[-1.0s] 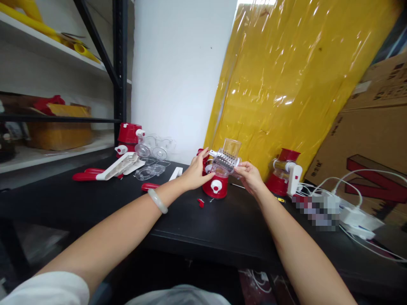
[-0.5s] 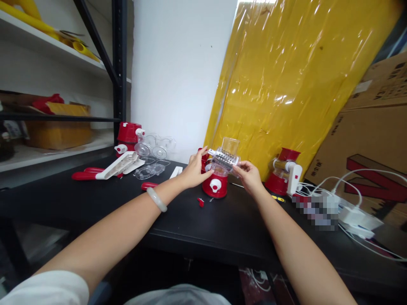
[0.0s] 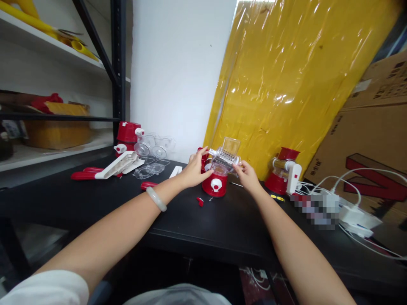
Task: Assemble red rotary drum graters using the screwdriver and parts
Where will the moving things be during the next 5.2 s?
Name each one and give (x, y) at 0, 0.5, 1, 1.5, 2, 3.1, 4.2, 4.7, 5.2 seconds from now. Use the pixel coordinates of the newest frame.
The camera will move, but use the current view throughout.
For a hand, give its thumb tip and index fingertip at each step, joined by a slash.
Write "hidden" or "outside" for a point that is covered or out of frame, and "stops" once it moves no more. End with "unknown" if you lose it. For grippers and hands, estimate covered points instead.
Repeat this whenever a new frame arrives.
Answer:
white crank handle with red grip: (174, 175) (172, 179) (169, 183) (194, 158) (198, 156) (203, 158) (203, 155) (203, 158) (202, 160)
left hand: (211, 171)/(208, 147) (196, 161)/(195, 145) (178, 179)/(177, 173) (197, 157)/(195, 151) (201, 159)/(200, 149) (202, 161)/(205, 146) (204, 156)/(207, 147) (206, 158)/(207, 147) (204, 170)/(200, 158)

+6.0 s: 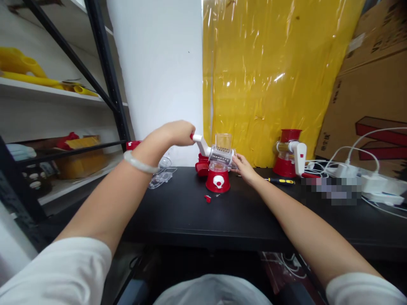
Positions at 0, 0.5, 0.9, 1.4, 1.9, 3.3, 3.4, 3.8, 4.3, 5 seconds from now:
white crank handle with red grip: (201, 145) (201, 147) (199, 166) (202, 141) (200, 160) (202, 136) (202, 139) (197, 165) (203, 136) (197, 165)
left hand: (191, 144)/(191, 142) (195, 142)/(194, 142) (183, 181)/(179, 182) (191, 130)/(191, 130) (185, 171)/(185, 172) (193, 123)/(194, 123) (192, 130)/(194, 129) (182, 185)/(182, 183) (195, 122)/(196, 123) (191, 185)/(186, 183)

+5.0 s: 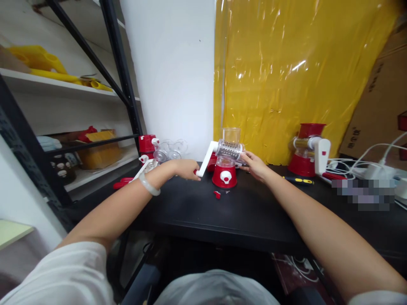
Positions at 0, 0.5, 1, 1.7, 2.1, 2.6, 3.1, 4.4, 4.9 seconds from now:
white crank handle with red grip: (206, 160) (212, 131) (208, 141) (209, 142) (211, 131) (208, 140) (204, 156) (209, 131) (209, 130)
left hand: (200, 180)/(194, 178) (203, 115)/(206, 113) (198, 135)/(200, 135) (200, 144)/(200, 145) (203, 117)/(206, 115) (198, 133)/(201, 133) (189, 166)/(191, 164) (196, 115)/(198, 114) (197, 118)/(200, 116)

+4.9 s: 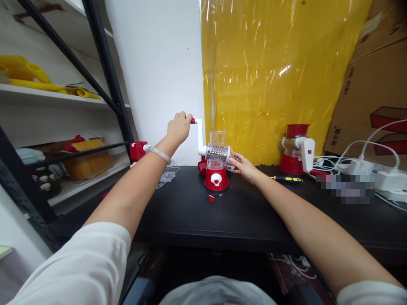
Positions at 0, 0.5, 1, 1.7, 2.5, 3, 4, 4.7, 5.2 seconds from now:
white crank handle with red grip: (200, 135) (198, 142) (196, 165) (199, 139) (201, 136) (195, 163) (198, 163) (206, 168) (217, 177)
left hand: (188, 123)/(191, 121) (185, 135)/(188, 134) (181, 181)/(183, 180) (191, 129)/(193, 128) (192, 126)/(196, 125) (184, 174)/(187, 173) (196, 165)/(196, 147) (219, 152)/(217, 146) (227, 155)/(218, 142)
right hand: (229, 159)/(229, 153) (229, 160)/(228, 151) (230, 159)/(229, 153) (230, 162)/(229, 154) (229, 162)/(229, 153) (230, 164)/(229, 151) (233, 161)/(233, 151) (234, 155)/(242, 150) (227, 152)/(237, 146)

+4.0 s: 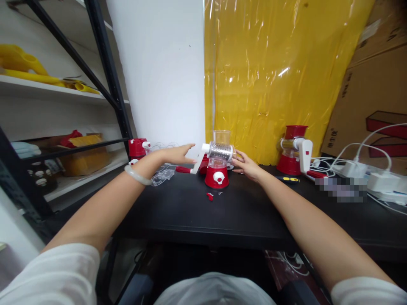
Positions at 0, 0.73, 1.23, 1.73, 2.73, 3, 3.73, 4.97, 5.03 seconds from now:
red rotary grater with clear drum housing: (219, 162) (223, 160) (223, 163) (232, 150) (263, 148) (268, 148) hidden (263, 153) (263, 153)
white crank handle with red grip: (198, 162) (206, 167) (217, 176) (241, 167) (271, 158) (276, 156) hidden (274, 157) (274, 157)
left hand: (197, 163)/(196, 146) (219, 151)/(218, 144) (228, 154)/(219, 141) unknown
right hand: (232, 160)/(233, 150) (233, 155)/(242, 150) (228, 151)/(237, 145) (232, 138)/(242, 132) unknown

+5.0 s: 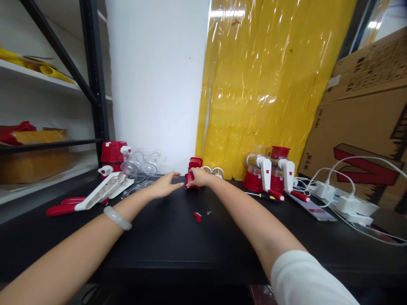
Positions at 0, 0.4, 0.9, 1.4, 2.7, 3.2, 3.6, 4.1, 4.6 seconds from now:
red plastic food pusher: (190, 180) (183, 172) (182, 173) (243, 135) hidden (257, 141) stops
left hand: (184, 184)/(181, 175) (192, 181)/(186, 171) (196, 183)/(185, 168) (194, 182)/(184, 165) (188, 177)/(183, 167) stops
right hand: (187, 186)/(189, 174) (184, 171)/(183, 164) (191, 176)/(193, 161) (246, 145)/(241, 128) unknown

